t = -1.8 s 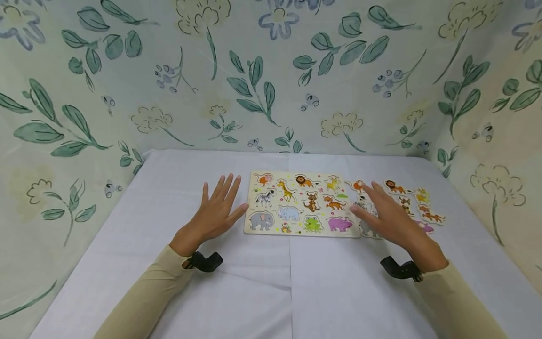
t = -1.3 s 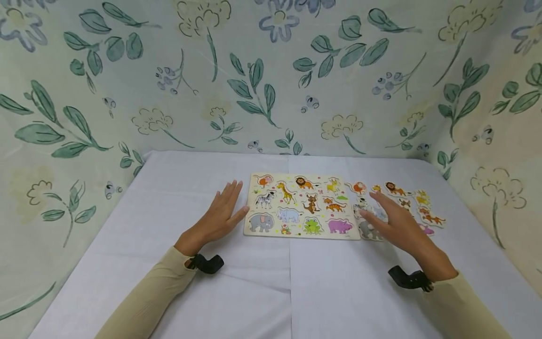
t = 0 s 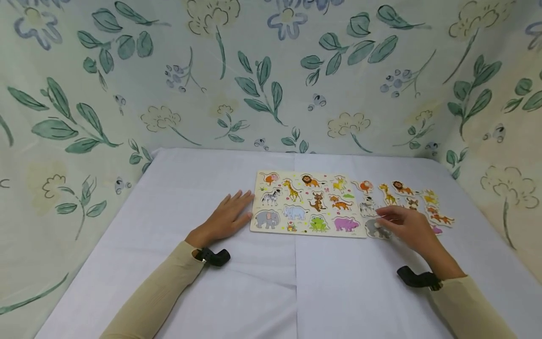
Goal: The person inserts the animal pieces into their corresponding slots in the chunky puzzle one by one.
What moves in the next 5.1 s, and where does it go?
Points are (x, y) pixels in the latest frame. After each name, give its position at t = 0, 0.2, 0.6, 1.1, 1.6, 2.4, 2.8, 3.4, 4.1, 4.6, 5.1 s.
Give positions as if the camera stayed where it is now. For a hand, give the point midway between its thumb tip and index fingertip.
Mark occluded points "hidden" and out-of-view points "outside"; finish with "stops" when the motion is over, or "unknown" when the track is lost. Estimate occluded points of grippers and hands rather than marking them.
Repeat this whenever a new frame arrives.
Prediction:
gray elephant puzzle piece: (377, 229) (377, 229) (377, 229) (377, 229) (376, 228) (376, 228) (376, 228) (375, 226) (361, 218) (347, 213) (335, 207)
right hand: (383, 218) (382, 219) (380, 221) (381, 225) (380, 226) (381, 226) (382, 225) (381, 224) (366, 216) (351, 210) (338, 204)

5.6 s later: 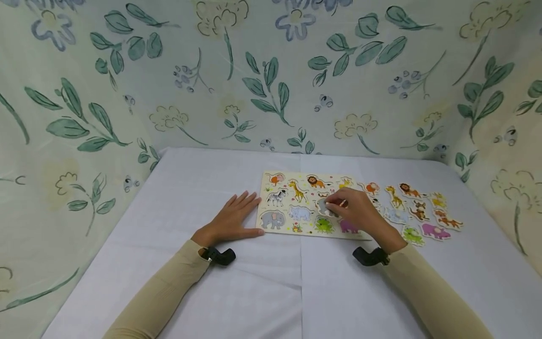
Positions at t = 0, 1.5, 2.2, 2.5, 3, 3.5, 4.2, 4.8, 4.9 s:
gray elephant puzzle piece: (327, 206) (297, 204) (284, 204) (281, 204) (275, 206) (272, 210) (271, 217) stops
right hand: (331, 205) (300, 202) (287, 202) (284, 202) (278, 202) (274, 206) (271, 213) stops

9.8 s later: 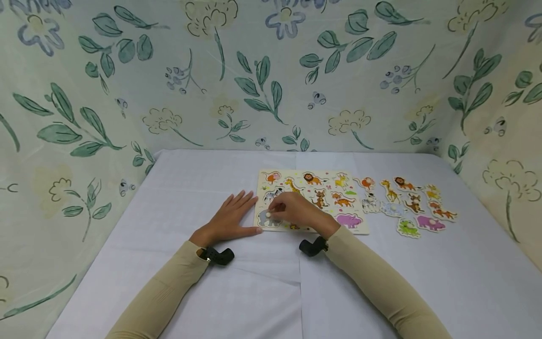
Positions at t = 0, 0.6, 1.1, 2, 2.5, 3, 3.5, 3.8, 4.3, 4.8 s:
right hand: (274, 215) (279, 205) (284, 199) (305, 198) (315, 197) (325, 194) (333, 191) (341, 189) (351, 186) (360, 184)

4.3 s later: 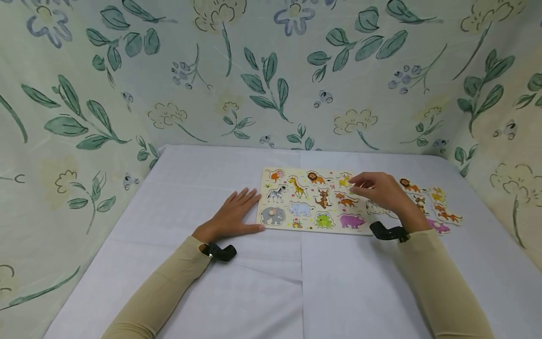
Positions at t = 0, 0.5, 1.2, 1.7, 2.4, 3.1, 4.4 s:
right hand: (355, 187) (365, 184) (372, 185) (372, 186) (372, 187) (377, 189) (378, 196)

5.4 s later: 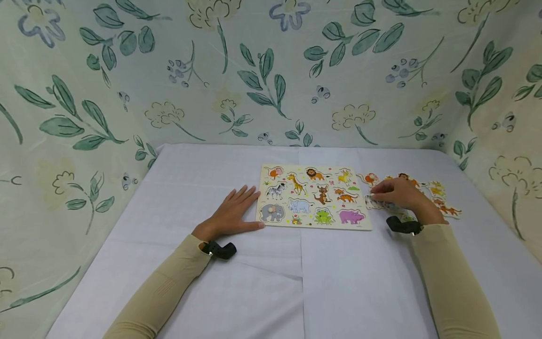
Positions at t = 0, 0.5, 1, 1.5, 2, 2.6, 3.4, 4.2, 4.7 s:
zebra puzzle piece: (374, 201) (374, 201) (375, 201) (374, 200) (374, 200) (372, 199) (363, 196) (355, 195) (347, 194)
right hand: (376, 196) (377, 196) (377, 196) (377, 196) (378, 195) (377, 193) (370, 191) (361, 189) (354, 188)

